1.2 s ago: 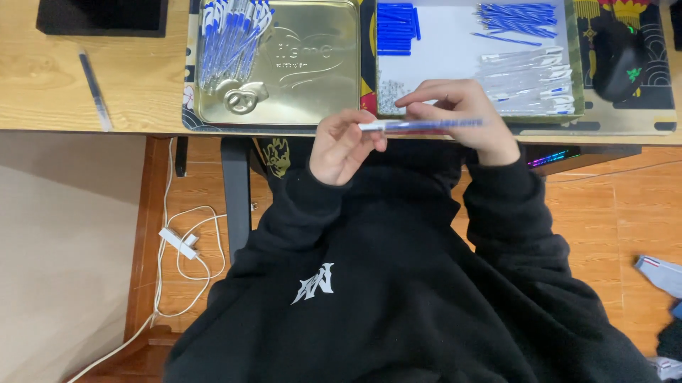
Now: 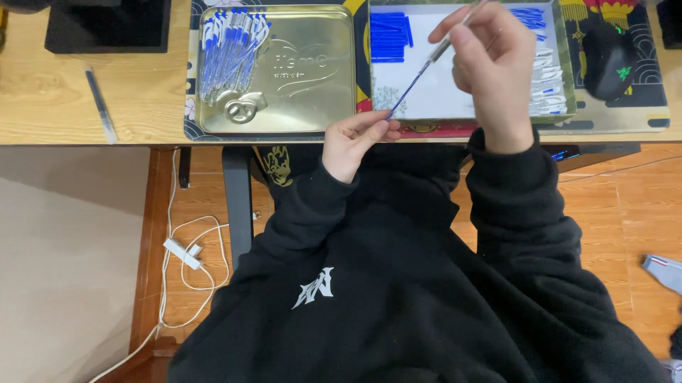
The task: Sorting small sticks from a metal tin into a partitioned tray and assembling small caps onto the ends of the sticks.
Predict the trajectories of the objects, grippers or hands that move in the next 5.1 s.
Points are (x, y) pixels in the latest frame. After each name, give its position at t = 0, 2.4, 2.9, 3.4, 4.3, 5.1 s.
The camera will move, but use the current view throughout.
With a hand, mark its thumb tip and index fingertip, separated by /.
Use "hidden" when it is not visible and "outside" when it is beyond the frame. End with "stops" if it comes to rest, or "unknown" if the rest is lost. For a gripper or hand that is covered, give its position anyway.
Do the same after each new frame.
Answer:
clear pen barrel with white clip: (456, 32) hidden (518, 86) hidden hidden hidden
black computer mouse: (607, 62) (607, 62) (607, 62) (607, 62) (606, 48) (601, 44)
left hand: (385, 126)/(391, 112) (370, 123)/(381, 113) (375, 119)/(385, 115) (375, 118)/(385, 114) (369, 114)/(380, 110) (252, 89)/(251, 78)

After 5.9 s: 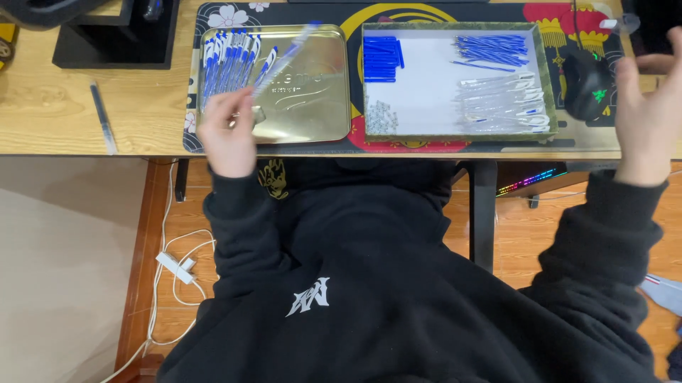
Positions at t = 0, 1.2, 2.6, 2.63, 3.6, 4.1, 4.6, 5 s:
clear pen barrel with white clip: (283, 61) (389, 153) (379, 162) (379, 163) hidden hidden (333, 139) (347, 140)
short blue plastic plunger: (313, 26) (371, 125) (404, 152) (405, 153) (416, 71) (405, 49) (403, 55) (403, 55)
left hand: (250, 102)/(256, 91) (387, 152)/(389, 125) (399, 163)/(400, 145) (400, 163)/(401, 146) (332, 119)/(345, 120) (345, 123)/(349, 121) (347, 136)/(343, 135) (354, 143)/(343, 139)
right hand: (617, 65)/(658, 36) (436, 143)/(412, 142) (397, 153)/(397, 142) (397, 153)/(397, 144) (427, 69)/(428, 71) (406, 38)/(411, 47) (404, 130)/(408, 120) (418, 136)/(427, 126)

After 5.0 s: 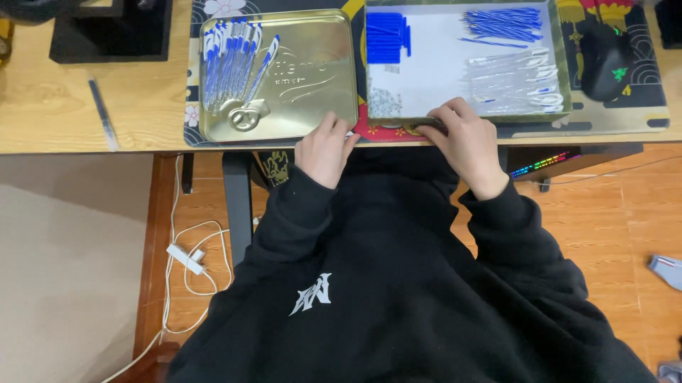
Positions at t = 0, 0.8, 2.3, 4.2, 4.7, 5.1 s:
clear pen barrel with white clip: (350, 134) (398, 138) (589, 35) hidden (511, 59) (513, 67)
left hand: (357, 137)/(346, 132) (377, 145)/(378, 134) (392, 138)/(394, 126) (370, 123)/(377, 106) (348, 113)/(354, 96) (313, 102)/(315, 83)
right hand: (423, 127)/(432, 117) (415, 139)/(412, 126) (515, 61)/(500, 54) unknown

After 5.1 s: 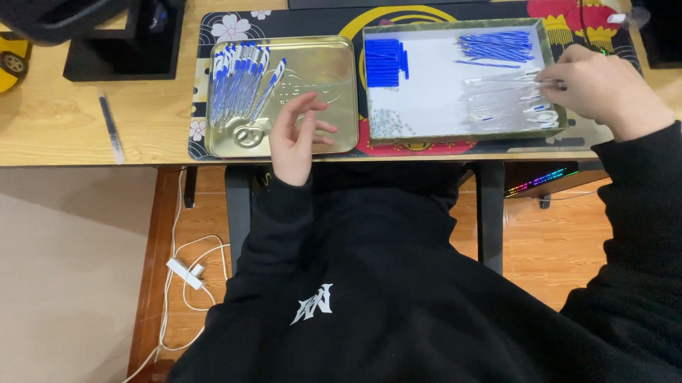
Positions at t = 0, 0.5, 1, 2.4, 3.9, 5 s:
clear pen barrel with white clip: (269, 88) (269, 88) (268, 86) (401, 170) (384, 153) (385, 169)
short blue plastic plunger: hidden hidden hidden (419, 165) (367, 143) (405, 162)
left hand: (313, 112)/(317, 95) (270, 100)/(276, 84) (265, 96)/(272, 87) (404, 172)/(411, 159) (383, 153)/(377, 132) (403, 171)/(401, 154)
right hand: (544, 88)/(544, 77) (553, 85)/(544, 75) (541, 88)/(545, 86) (426, 144)/(406, 133) (400, 155)/(390, 150) (409, 157)/(402, 151)

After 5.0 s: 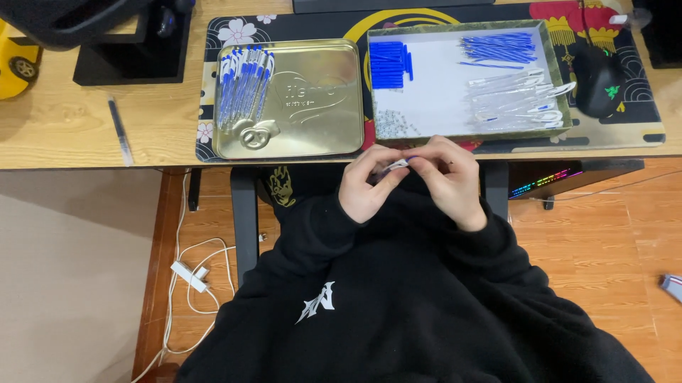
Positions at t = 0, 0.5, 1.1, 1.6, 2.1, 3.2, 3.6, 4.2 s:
clear pen barrel with white clip: (390, 168) (398, 180) (410, 194) (413, 198) (405, 199) (483, 48) (528, 30) (507, 92)
short blue plastic plunger: (410, 161) (431, 99) (395, 87) (384, 84) (389, 91) stops
thin blue ink refill: hidden hidden hidden hidden (398, 210) (413, 126) (402, 118) (399, 116)
left hand: (407, 170)/(405, 153) (412, 178)/(426, 170) (425, 196)/(438, 192) (429, 202)/(442, 198) (416, 187)/(428, 176) (397, 153)/(401, 139) (389, 147)/(393, 134) (387, 146)/(391, 134)
right hand: (413, 155)/(406, 150) (449, 103)/(449, 101) (404, 81)/(410, 87) (388, 82)/(396, 77) (389, 75)/(395, 73) (492, 38)/(485, 28) (521, 40)/(520, 36) (541, 97)/(538, 92)

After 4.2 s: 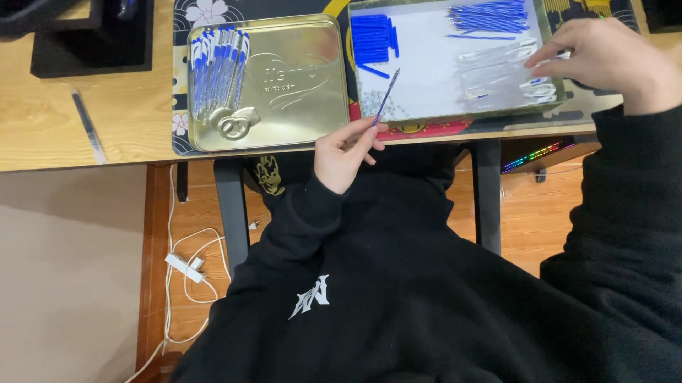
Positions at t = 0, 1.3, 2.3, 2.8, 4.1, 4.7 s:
thin blue ink refill: (386, 98) (370, 90) (480, 14) hidden hidden hidden
left hand: (375, 131)/(379, 118) (360, 123)/(364, 109) (253, 82)/(248, 72) (251, 85)/(246, 78) (379, 141)/(385, 124) (378, 140)/(371, 116)
right hand: (536, 70)/(533, 65) (383, 102)/(384, 100) (500, 20)/(504, 8) (503, 21)/(506, 16) (413, 135)/(393, 136) (399, 136)/(386, 135)

